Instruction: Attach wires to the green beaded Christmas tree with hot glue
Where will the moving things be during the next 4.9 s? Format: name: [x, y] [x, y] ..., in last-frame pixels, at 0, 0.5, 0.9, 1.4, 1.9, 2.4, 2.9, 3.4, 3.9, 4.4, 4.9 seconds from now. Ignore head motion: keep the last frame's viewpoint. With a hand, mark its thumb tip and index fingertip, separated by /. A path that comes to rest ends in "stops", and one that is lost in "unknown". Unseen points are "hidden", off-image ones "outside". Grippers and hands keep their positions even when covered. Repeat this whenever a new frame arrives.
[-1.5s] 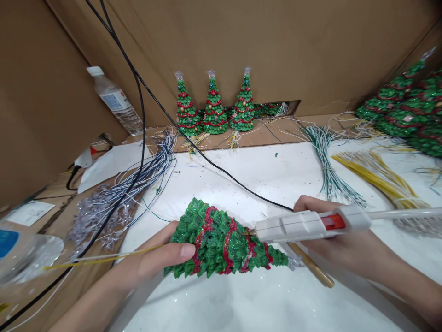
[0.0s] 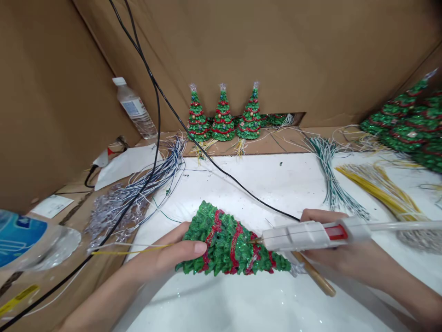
white hot glue gun with red trigger: [318, 234] [324, 224] [301, 222] [296, 221] [294, 221] stops
right hand: [299, 245]/[314, 247] [300, 233]/[318, 239] [318, 221]/[310, 214] [328, 224]/[311, 217] [322, 224]/[304, 215] [320, 226]/[303, 217] stops

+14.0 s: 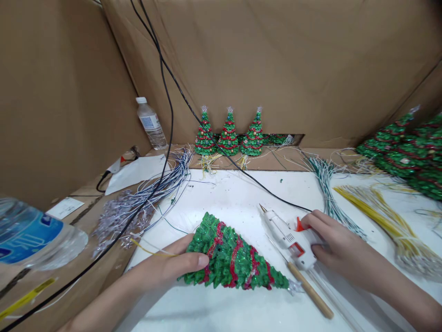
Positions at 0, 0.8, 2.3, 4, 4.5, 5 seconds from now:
white hot glue gun with red trigger: [293, 239] [293, 239] [293, 239] hidden [344, 250] [337, 251]
left hand: [208, 259]/[221, 249] [210, 259]/[223, 244] [209, 261]/[223, 247] [205, 281]/[211, 274] [208, 286]/[214, 274] unknown

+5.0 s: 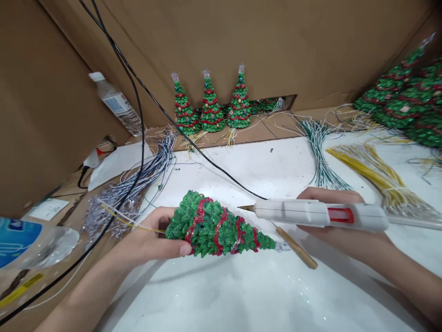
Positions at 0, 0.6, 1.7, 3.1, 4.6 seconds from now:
white hot glue gun with red trigger: [319, 214] [327, 236] [321, 248] stops
right hand: [298, 218]/[302, 221] [305, 232]/[300, 226] [304, 242]/[298, 231] [309, 235]/[304, 234] [307, 236]/[302, 235]

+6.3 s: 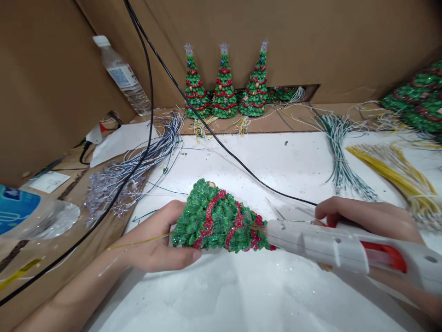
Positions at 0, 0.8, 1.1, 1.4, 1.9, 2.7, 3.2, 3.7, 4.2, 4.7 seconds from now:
white hot glue gun with red trigger: [350, 249] [348, 251] [346, 253] [346, 251] [349, 248] [350, 245] [347, 239] [347, 236] [336, 216] [308, 200]
right hand: [331, 233]/[326, 232] [330, 237]/[321, 232] [320, 236]/[318, 232] [322, 234]/[318, 229] [327, 238]/[322, 227] [327, 237]/[325, 227] [322, 233]/[322, 227] [324, 236]/[320, 229] [329, 216]/[322, 205] [321, 201]/[316, 188]

